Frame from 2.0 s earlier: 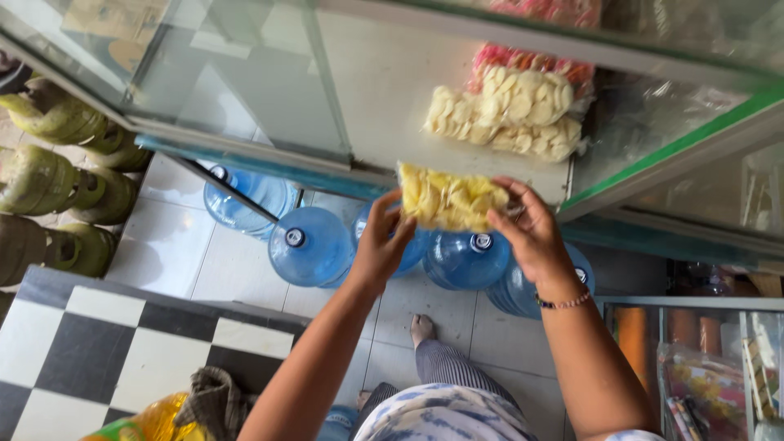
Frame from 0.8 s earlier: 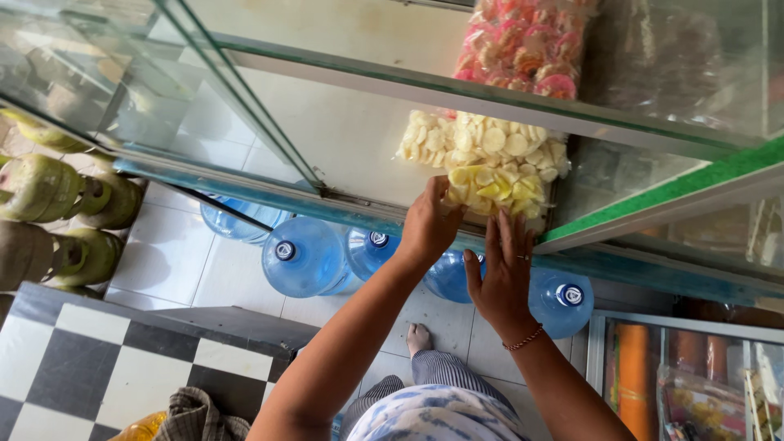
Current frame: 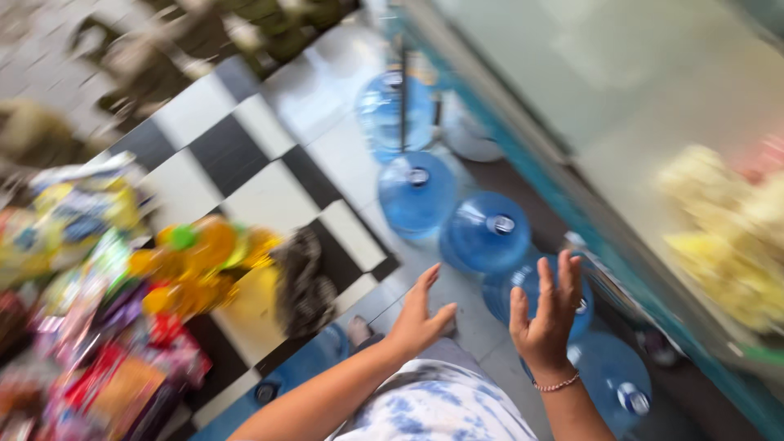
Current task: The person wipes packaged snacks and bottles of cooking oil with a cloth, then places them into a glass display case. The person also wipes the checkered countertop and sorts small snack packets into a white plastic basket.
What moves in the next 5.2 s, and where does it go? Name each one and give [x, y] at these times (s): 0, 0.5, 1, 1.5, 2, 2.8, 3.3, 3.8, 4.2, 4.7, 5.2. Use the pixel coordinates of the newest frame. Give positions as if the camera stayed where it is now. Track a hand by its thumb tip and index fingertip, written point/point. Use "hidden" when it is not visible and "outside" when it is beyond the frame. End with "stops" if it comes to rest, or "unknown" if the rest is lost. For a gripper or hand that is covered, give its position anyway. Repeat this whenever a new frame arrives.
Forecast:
gray checked cloth: [304, 282] [304, 282] [325, 288] [292, 342] [259, 331] [348, 288] [349, 285] [351, 371] [318, 371] [286, 354] [327, 417]
small yellow-capped oil bottle: [184, 298] [184, 298] [189, 327] [199, 352] [251, 424] [322, 375] [319, 369] [273, 349] [251, 345] [310, 425] [257, 394]
left hand: [453, 309]/[435, 267] [288, 360]/[269, 342] [248, 323]/[204, 316] [246, 348]/[242, 322] [280, 338]/[317, 316] [330, 331]/[363, 315] [343, 347]/[360, 313] [304, 342]/[297, 300] [302, 347]/[282, 303] [329, 382]/[363, 343] [312, 380]/[285, 328]
right hand: [516, 289]/[542, 260] [315, 315]/[308, 291] [323, 314]/[315, 298] [306, 355]/[295, 329] [266, 383]/[250, 348] [359, 311]/[359, 285] [367, 306]/[370, 269] [367, 324]/[350, 306] [334, 373]/[339, 327] [327, 337]/[320, 322] [354, 332]/[319, 341]

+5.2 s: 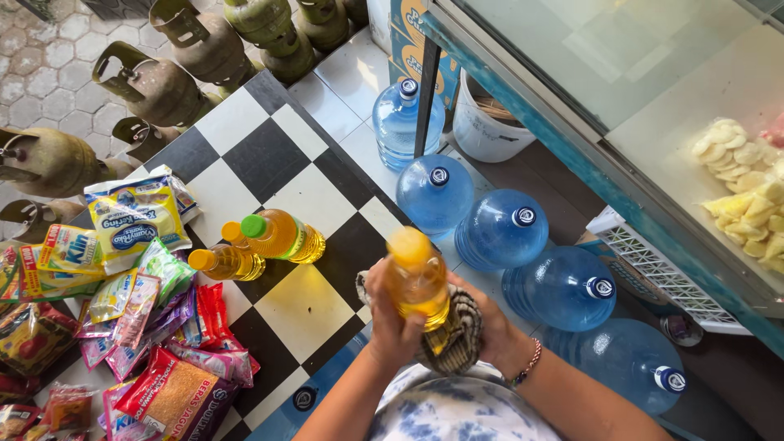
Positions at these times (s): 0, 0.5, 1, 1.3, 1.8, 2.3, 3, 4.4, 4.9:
gray checked cloth: [453, 333] [376, 225] [400, 222] [400, 222] [400, 222] [400, 222] [400, 222] [400, 222] [347, 251]
small yellow-capped oil bottle: [419, 285] [367, 271] [429, 260] [600, 220] outside outside outside hidden hidden
small yellow-capped oil bottle: [227, 262] [227, 262] [227, 262] [227, 262] [227, 262] [227, 262] [227, 262] [227, 262] [246, 260]
left hand: [422, 311]/[392, 262] [367, 298]/[347, 260] [418, 284]/[401, 241] [547, 248]/[544, 200] [569, 256]/[576, 220] [549, 249]/[550, 220] [542, 251]/[538, 222] [318, 292]/[281, 283] [296, 264]/[261, 255]
right hand: [448, 272]/[412, 285] [389, 248]/[380, 230] [444, 310]/[433, 240] [589, 266]/[579, 203] outside outside outside [372, 250]/[371, 211] [388, 282]/[381, 263]

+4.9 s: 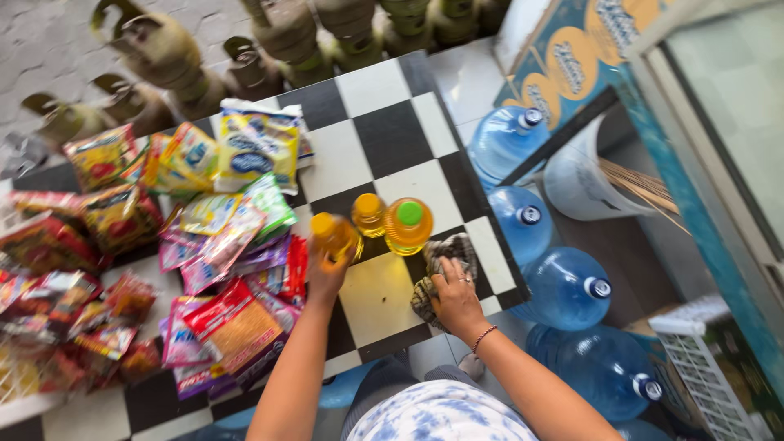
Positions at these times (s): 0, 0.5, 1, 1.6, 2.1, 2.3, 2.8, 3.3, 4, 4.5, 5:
gray checked cloth: [443, 272] [525, 331] [648, 318] [707, 389] [666, 365] [604, 365] [613, 377] [511, 287] outside stops
small yellow-capped oil bottle: [334, 238] [475, 282] [609, 379] [641, 357] [667, 365] [701, 358] [679, 347] [604, 330] outside outside outside
left hand: [354, 248]/[324, 226] [429, 301]/[439, 278] [501, 304]/[510, 321] [512, 292]/[525, 299] [527, 299]/[527, 280] [530, 301]/[500, 251] [518, 299]/[496, 245] [463, 287]/[436, 239] [619, 339]/[602, 263] [726, 375]/[747, 305] [681, 342]/[677, 288]
right hand: [432, 299]/[433, 278] [433, 356]/[442, 323] [544, 264]/[546, 254] [572, 316]/[605, 277] [578, 293]/[593, 266] [552, 308]/[539, 281] [550, 305]/[550, 279] [479, 260]/[479, 240] [587, 343]/[660, 299] outside outside

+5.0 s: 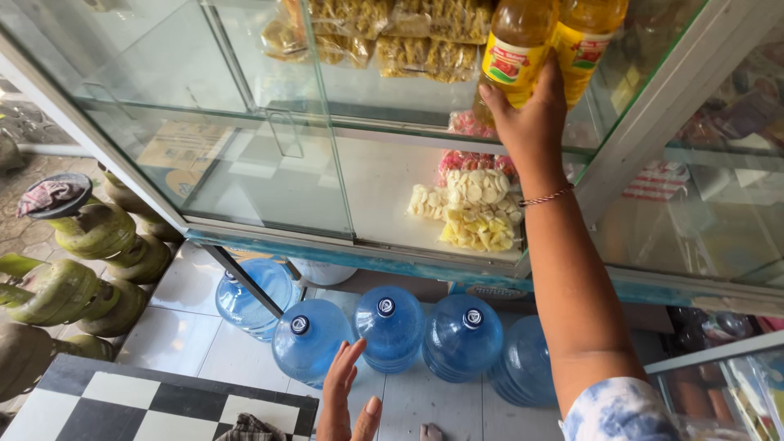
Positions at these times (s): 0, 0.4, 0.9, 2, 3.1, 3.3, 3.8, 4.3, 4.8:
gray checked cloth: [251, 430] [251, 430] [251, 430] [251, 430] outside outside outside [294, 440] [312, 432]
small yellow-capped oil bottle: [514, 55] [523, 45] [523, 22] hidden hidden hidden hidden hidden hidden
left hand: [375, 395]/[355, 350] [376, 383]/[358, 345] [369, 373]/[350, 336] outside outside outside outside outside outside
right hand: [484, 87]/[534, 49] [476, 124]/[478, 98] [466, 89]/[489, 69] outside outside outside outside [300, 407]/[291, 389] [295, 420]/[285, 401]

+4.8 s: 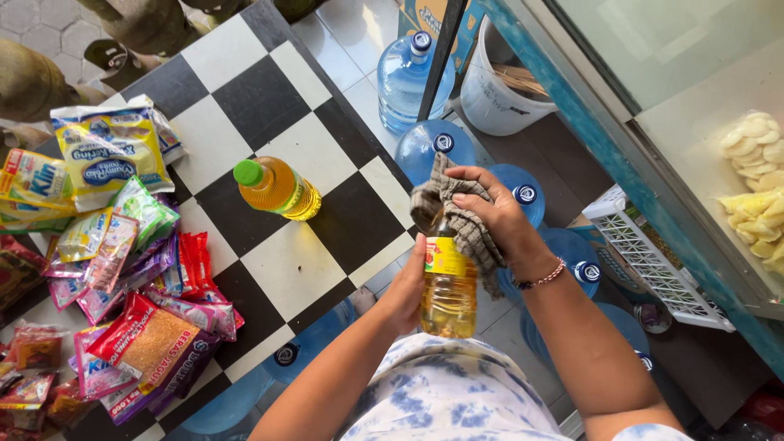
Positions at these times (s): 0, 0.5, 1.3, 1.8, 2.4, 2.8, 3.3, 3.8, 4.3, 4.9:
gray checked cloth: [456, 218] [425, 272] [387, 197] [349, 192] [349, 192] [349, 192] [349, 192] [349, 192] [349, 192] [407, 216]
small yellow-capped oil bottle: [448, 272] [385, 211] [347, 225] [474, 210] outside outside outside outside hidden hidden
left hand: [418, 236]/[458, 254] [369, 208]/[384, 189] [348, 238]/[320, 201] [437, 259]/[428, 188] [466, 214]/[470, 177] [454, 224]/[472, 185] [452, 216]/[473, 177] [464, 211]/[465, 178] [405, 263]/[391, 238] [357, 216]/[304, 184]
right hand: [458, 198]/[447, 176] [433, 260]/[432, 224] [404, 196]/[400, 178] [429, 263]/[474, 201] outside outside outside outside [576, 149]/[628, 114] [382, 240]/[383, 215]

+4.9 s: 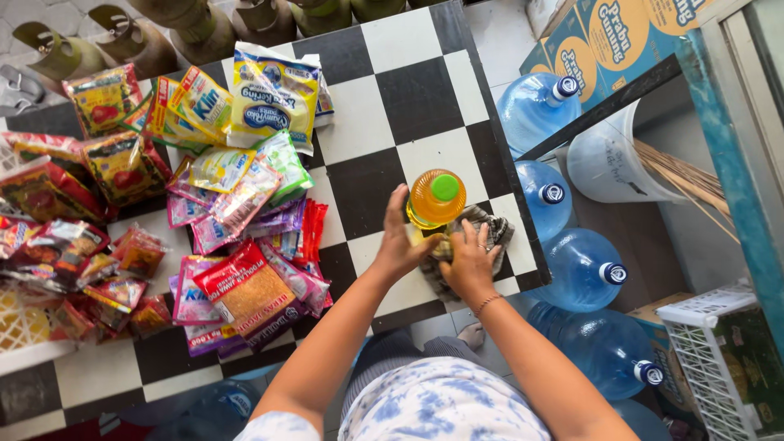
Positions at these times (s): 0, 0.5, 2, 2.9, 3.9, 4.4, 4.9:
gray checked cloth: [472, 247] [557, 224] [532, 315] [500, 293] [574, 262] hidden hidden
large green-capped oil bottle: [436, 200] [460, 235] [616, 330] [500, 255] outside outside outside
left hand: [439, 237]/[401, 190] [449, 260]/[444, 222] [508, 300]/[509, 254] [423, 256]/[461, 226] [640, 305]/[622, 213] outside outside
right hand: [443, 264]/[453, 241] [563, 241]/[586, 212] [528, 311]/[516, 287] [493, 323]/[510, 292] [637, 336]/[674, 266] outside outside

